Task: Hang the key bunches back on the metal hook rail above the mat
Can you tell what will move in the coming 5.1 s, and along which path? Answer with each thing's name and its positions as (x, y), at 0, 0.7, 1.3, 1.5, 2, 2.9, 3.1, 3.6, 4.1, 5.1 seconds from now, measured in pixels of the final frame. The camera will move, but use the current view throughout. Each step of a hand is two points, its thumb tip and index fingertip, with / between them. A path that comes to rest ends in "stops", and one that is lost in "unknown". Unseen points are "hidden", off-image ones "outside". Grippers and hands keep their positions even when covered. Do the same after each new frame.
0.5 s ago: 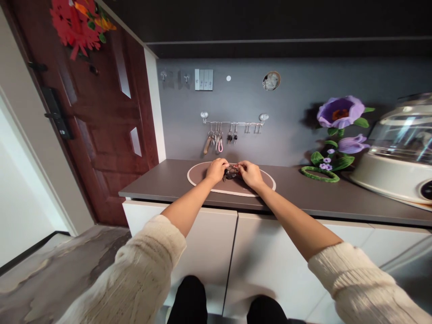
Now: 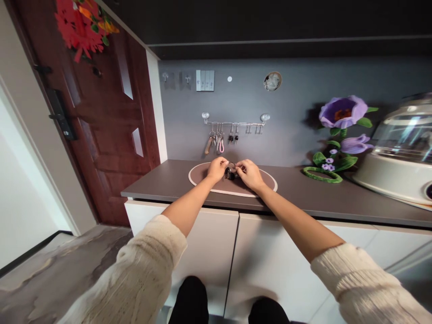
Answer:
black key bunch with brown tag: (231, 172) (231, 172) (235, 172) (237, 173) (238, 173) (236, 168) (242, 166) (251, 152) (248, 141) (244, 142)
left hand: (227, 162)/(228, 164) (230, 163)/(231, 165) (235, 166)/(235, 168) (237, 167)/(236, 170) (238, 167)/(237, 168) (233, 162)/(232, 164) (233, 162)/(233, 165) stops
right hand: (238, 168)/(235, 168) (234, 167)/(233, 168) (239, 163)/(238, 167) (241, 162)/(239, 166) (239, 163)/(238, 168) (241, 160)/(241, 163) (245, 156)/(245, 158) (254, 140)/(252, 142) (253, 131)/(252, 131) (251, 132)/(250, 132)

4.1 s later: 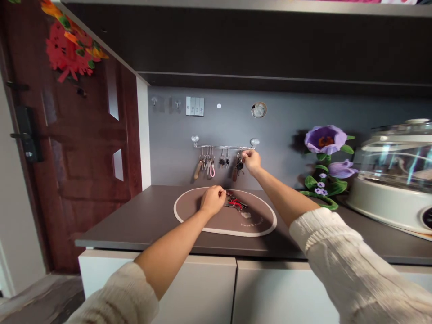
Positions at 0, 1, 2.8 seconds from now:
right hand: (243, 155)/(242, 154) (241, 156)/(240, 156) (240, 181)/(239, 181)

